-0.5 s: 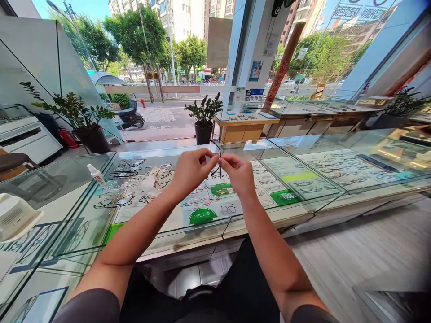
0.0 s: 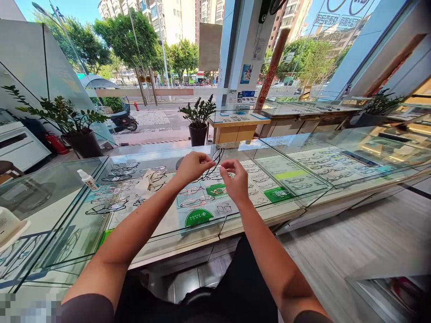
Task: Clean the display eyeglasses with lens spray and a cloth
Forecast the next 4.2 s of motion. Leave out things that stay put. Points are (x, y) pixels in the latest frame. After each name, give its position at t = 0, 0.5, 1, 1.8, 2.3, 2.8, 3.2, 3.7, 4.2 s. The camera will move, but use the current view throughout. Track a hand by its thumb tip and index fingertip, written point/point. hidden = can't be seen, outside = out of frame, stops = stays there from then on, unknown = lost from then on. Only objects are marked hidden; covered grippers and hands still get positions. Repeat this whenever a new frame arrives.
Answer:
thin black round-rimmed eyeglasses: (215, 163) (228, 176) (229, 178) (223, 175) (208, 157) (160, 158) (168, 164) (172, 165) (173, 166)
left hand: (216, 164)/(212, 169) (221, 176)/(221, 176) (222, 180)/(224, 180) (218, 176)/(220, 177) (207, 157)/(205, 159) (162, 157)/(161, 160) (168, 164)/(167, 167) (171, 168)/(170, 170) (172, 169)/(170, 171)
right hand: (223, 167)/(224, 167) (247, 175)/(245, 175) (249, 169)/(243, 175) (246, 170)/(244, 181) (244, 171)/(246, 183) (180, 159)/(180, 156) (175, 165)/(178, 160) (175, 166)/(179, 161) (174, 170)/(178, 164)

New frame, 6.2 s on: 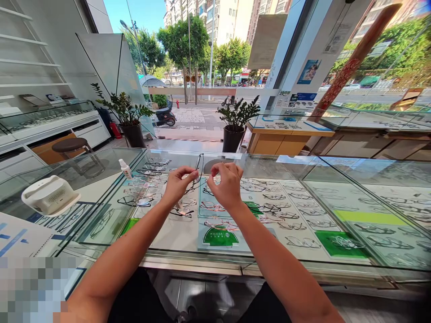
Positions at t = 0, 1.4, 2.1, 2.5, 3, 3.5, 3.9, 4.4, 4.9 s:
thin black round-rimmed eyeglasses: (199, 171) (197, 170) (197, 171) (200, 171) (199, 173) (202, 173) (207, 170) stops
small white spray bottle: (126, 170) (126, 170) (126, 170) (126, 170) (126, 170) (126, 170) (126, 170) (118, 167) (110, 164)
left hand: (200, 172)/(197, 174) (197, 171)/(194, 171) (199, 172)/(196, 173) (200, 174)/(198, 174) (201, 175)/(197, 176) (201, 175)/(198, 176) (159, 156)/(158, 152) (115, 161)/(116, 153) (113, 159)/(108, 158)
right hand: (212, 176)/(211, 174) (204, 180)/(205, 184) (215, 171)/(215, 167) (210, 175)/(208, 171) (198, 180)/(201, 173) (196, 182)/(194, 177) (203, 177)/(200, 175) stops

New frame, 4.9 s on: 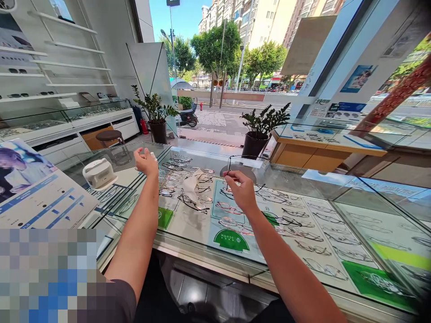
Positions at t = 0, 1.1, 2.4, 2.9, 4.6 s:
small white spray bottle: (143, 155) (195, 161) (212, 173) (217, 178) (152, 161)
left hand: (146, 151)/(142, 149) (190, 147)/(196, 161) (220, 172)/(214, 177) (226, 180)/(219, 184) (162, 164)/(154, 158)

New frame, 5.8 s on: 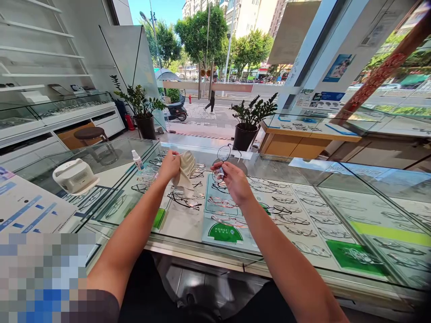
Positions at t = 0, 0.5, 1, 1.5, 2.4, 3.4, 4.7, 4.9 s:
thin black round-rimmed eyeglasses: (222, 165) (225, 161) (225, 162) (227, 162) (220, 164) (219, 162) (210, 160) (208, 160)
beige cleaning cloth: (185, 169) (199, 174) (214, 174) (217, 181) (214, 193) (213, 191) (204, 187) (206, 188)
left hand: (178, 157)/(180, 156) (195, 154)/(194, 155) (206, 163)/(204, 164) (207, 169)/(203, 170) (215, 176)/(217, 183) (221, 183)/(218, 184) (211, 166)/(206, 171) (208, 163)/(204, 171)
right hand: (221, 164)/(215, 167) (226, 160)/(220, 163) (227, 160)/(220, 162) (226, 161)/(221, 162) (218, 167)/(212, 170) (220, 168)/(217, 168) (211, 175)/(208, 166) (211, 174)/(210, 166)

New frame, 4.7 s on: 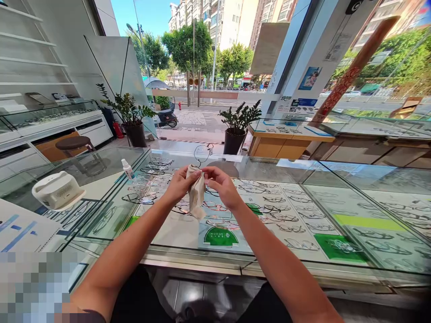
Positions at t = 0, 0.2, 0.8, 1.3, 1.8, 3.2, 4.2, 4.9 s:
thin black round-rimmed eyeglasses: (201, 165) (200, 165) (205, 168) (210, 169) (209, 170) (206, 172) (204, 171) (201, 174)
left hand: (202, 172)/(198, 176) (200, 168)/(197, 177) (200, 168)/(196, 181) (210, 181)/(209, 175) (207, 179)/(207, 186) (192, 163)/(202, 169) (197, 166)/(204, 168) (198, 167)/(191, 161)
right hand: (203, 180)/(200, 171) (203, 179)/(201, 172) (203, 177)/(206, 177) (208, 172)/(204, 174) (211, 171)/(209, 173) (210, 173)/(208, 176) (202, 178)/(200, 180) (197, 183)/(197, 188)

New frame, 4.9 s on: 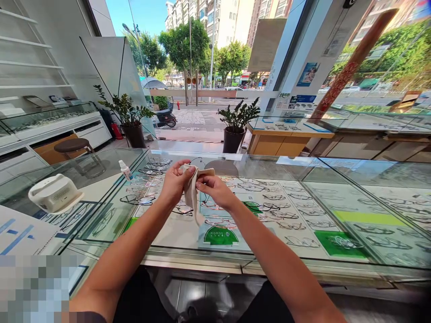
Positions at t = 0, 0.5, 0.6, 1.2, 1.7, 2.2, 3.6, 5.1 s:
thin black round-rimmed eyeglasses: (199, 174) (199, 173) (199, 173) (206, 171) (203, 175) (204, 168) (218, 115) (225, 118)
beige cleaning cloth: (194, 192) (192, 194) (191, 193) (176, 178) (182, 176) (173, 173) (175, 129) (183, 135)
left hand: (195, 167)/(189, 161) (201, 176)/(192, 157) (199, 172)/(191, 158) (180, 159)/(178, 152) (204, 184)/(198, 160) (195, 174)/(180, 157) (214, 133)/(184, 110) (220, 134)/(196, 114)
right hand: (194, 183)/(195, 188) (199, 180)/(196, 181) (196, 182)/(194, 181) (209, 171)/(206, 176) (206, 178)/(208, 186) (233, 162)/(234, 157) (236, 135)/(247, 105) (244, 129)/(251, 110)

